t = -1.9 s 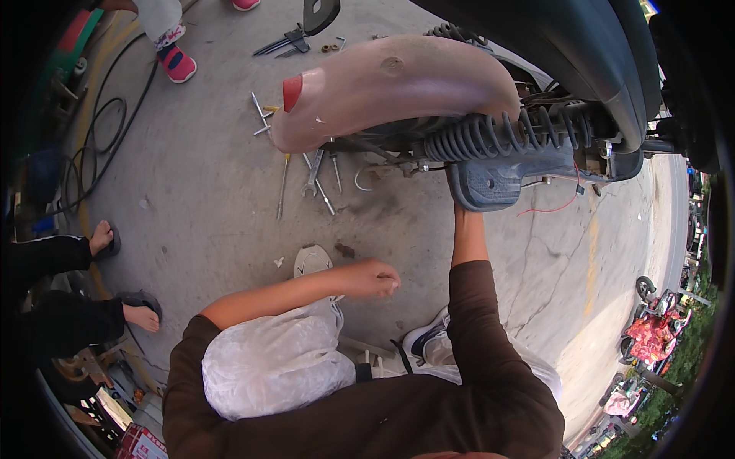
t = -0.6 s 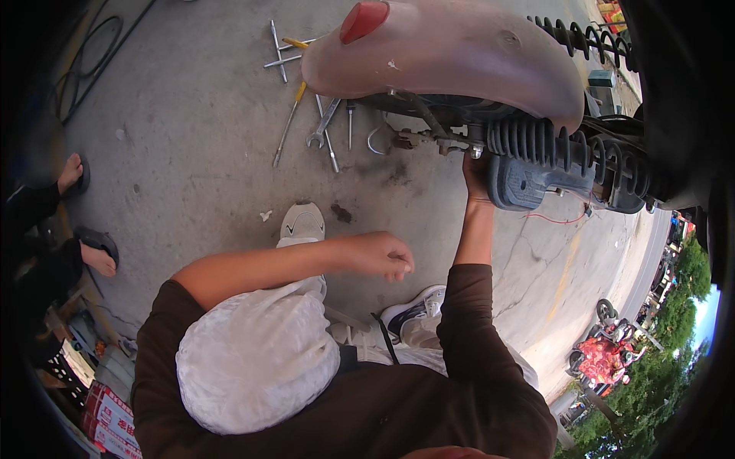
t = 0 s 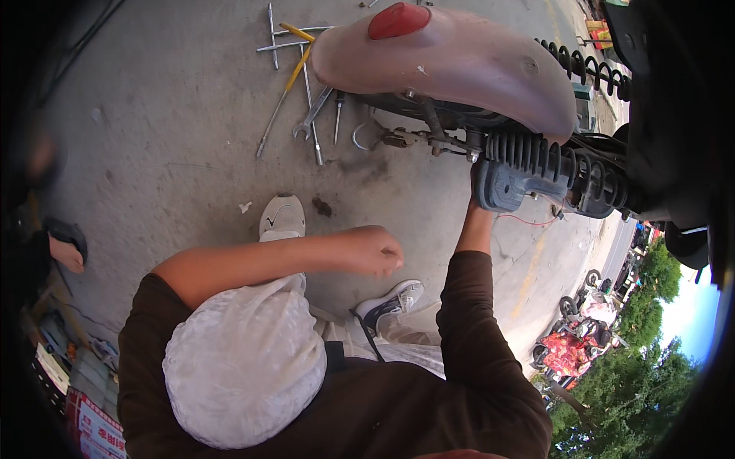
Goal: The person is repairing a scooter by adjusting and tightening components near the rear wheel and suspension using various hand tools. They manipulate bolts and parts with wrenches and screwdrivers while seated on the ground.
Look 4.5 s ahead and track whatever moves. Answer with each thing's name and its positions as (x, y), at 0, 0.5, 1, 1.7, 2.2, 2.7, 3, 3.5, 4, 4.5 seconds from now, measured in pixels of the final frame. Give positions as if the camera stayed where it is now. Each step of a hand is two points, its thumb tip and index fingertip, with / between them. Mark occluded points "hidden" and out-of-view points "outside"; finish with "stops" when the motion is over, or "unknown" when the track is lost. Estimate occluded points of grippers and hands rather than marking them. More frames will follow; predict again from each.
left hand: (397, 264)/(395, 270) (390, 265)/(388, 266) (387, 264)/(384, 265) (382, 259)/(379, 262) (379, 250)/(377, 256) (409, 192)/(413, 188) (423, 166)/(426, 166) (413, 142)/(421, 158) (314, 145)/(313, 154) (271, 115)/(262, 113)
right hand: (511, 161)/(502, 149) (509, 155)/(501, 149) (483, 153)/(476, 152) (473, 143)/(468, 135) (445, 146)/(441, 136) (448, 189)/(438, 182) (449, 189)/(440, 178) (436, 186)/(427, 176) (406, 203)/(395, 200) (362, 218)/(354, 218)

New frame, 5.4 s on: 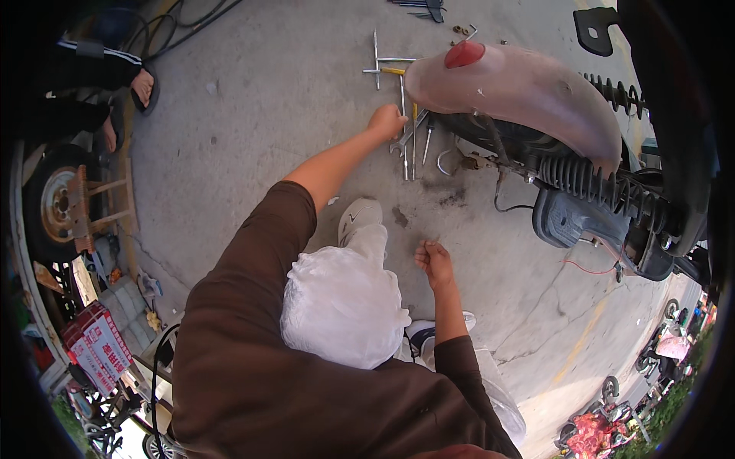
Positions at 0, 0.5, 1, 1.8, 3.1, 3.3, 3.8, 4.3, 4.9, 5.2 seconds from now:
silver T-handle socket wrench: (404, 129) (392, 116) (333, 90) (475, 332) (482, 240) (483, 243) (485, 248) (486, 247) (486, 249) (494, 244)
left hand: (404, 119)/(399, 122) (396, 101)/(392, 104) (315, 59)/(324, 71) (459, 284)/(467, 288) (479, 204)/(478, 207) (479, 207)/(475, 211) (488, 314)/(476, 306) (446, 284)/(449, 284) (481, 244)/(479, 246) (490, 232)/(487, 236)
right hand: (428, 243)/(421, 243) (434, 262)/(427, 262) (443, 259)/(433, 257) (479, 308)/(457, 294) (445, 272)/(439, 257) (448, 274)/(443, 260) (438, 263)/(436, 255) (445, 271)/(455, 266) (461, 277)/(455, 266) (470, 275)/(458, 265)

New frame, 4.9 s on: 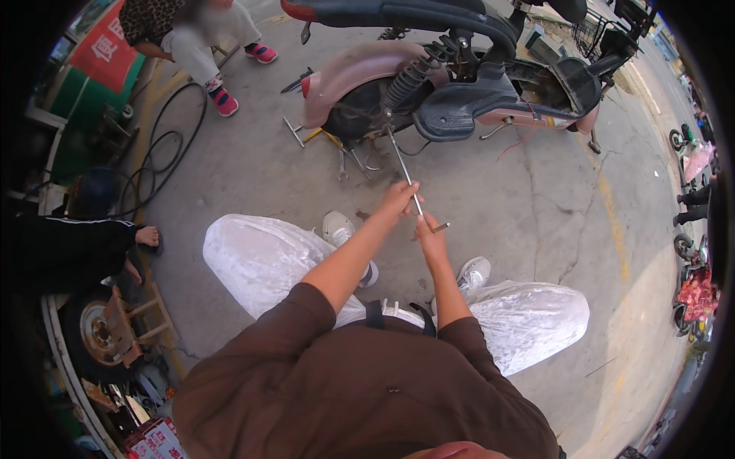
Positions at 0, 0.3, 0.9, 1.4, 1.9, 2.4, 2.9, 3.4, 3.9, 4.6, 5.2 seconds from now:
left hand: (415, 184)/(418, 188) (418, 174)/(419, 179) (423, 205)/(419, 209) (419, 191)/(421, 204) (423, 192)/(423, 204) (430, 210)/(421, 222) (433, 207)/(425, 216) (428, 199)/(423, 210) stops
right hand: (420, 216)/(413, 214) (426, 210)/(413, 210) (416, 221)/(418, 213) (428, 229)/(431, 228) (411, 231)/(410, 225) (435, 226)/(442, 213) (424, 221)/(417, 225) (429, 224)/(430, 214) (432, 218)/(418, 224) (417, 224)/(412, 218) (426, 226)/(425, 216)

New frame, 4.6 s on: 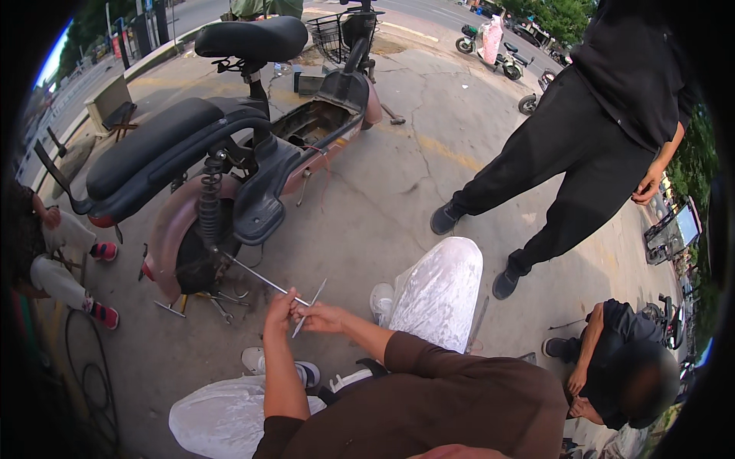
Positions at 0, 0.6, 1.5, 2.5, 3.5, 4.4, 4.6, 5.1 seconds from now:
right hand: (301, 310)/(295, 309) (310, 305)/(302, 299) (301, 306)/(295, 314) (314, 297)/(307, 293) (319, 294)/(311, 290) (323, 303)/(324, 297) (315, 308)/(314, 315) (317, 301)/(314, 304)

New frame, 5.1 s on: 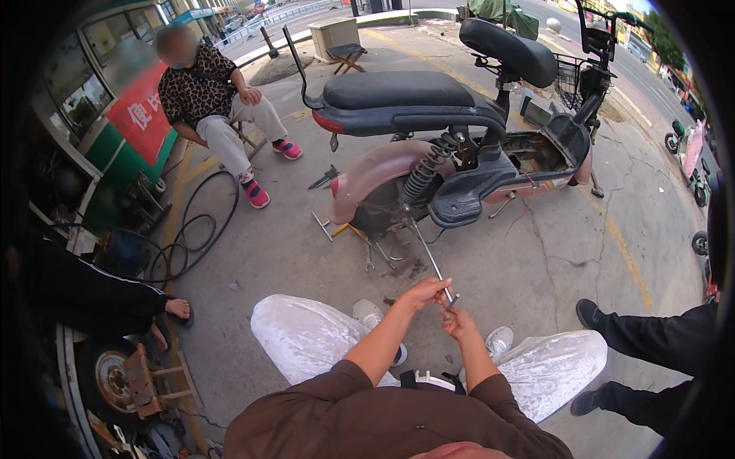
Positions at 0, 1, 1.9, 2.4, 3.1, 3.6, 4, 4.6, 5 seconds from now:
right hand: (451, 306)/(446, 306) (422, 320)/(420, 313) (439, 311)/(431, 308) (463, 298)/(441, 298) (437, 305)/(451, 290) (441, 309)/(437, 299) (446, 309)/(440, 302) (474, 297)/(467, 297) (469, 289)/(461, 287)

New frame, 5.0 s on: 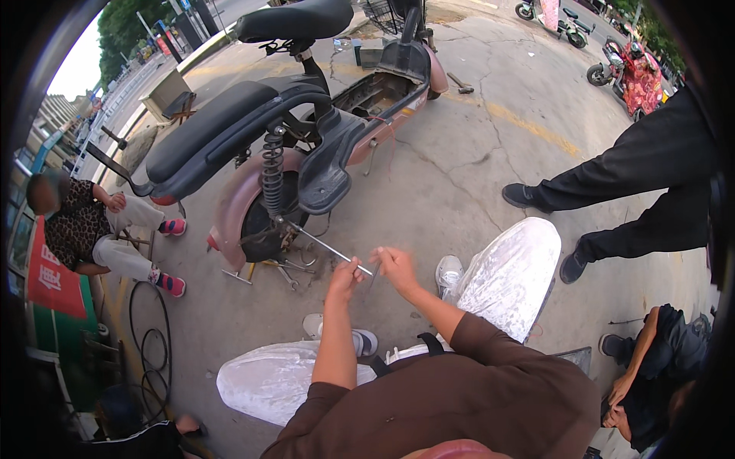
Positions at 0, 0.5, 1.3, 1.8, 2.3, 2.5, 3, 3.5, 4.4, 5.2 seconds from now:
right hand: (380, 252)/(373, 255) (359, 314)/(355, 308) (375, 280)/(365, 282) (369, 274)/(362, 276) (381, 271)/(372, 258) (389, 264)/(390, 251) (399, 236)/(391, 239) (363, 312)/(362, 309) (395, 258)/(391, 258) (397, 264)/(399, 245)

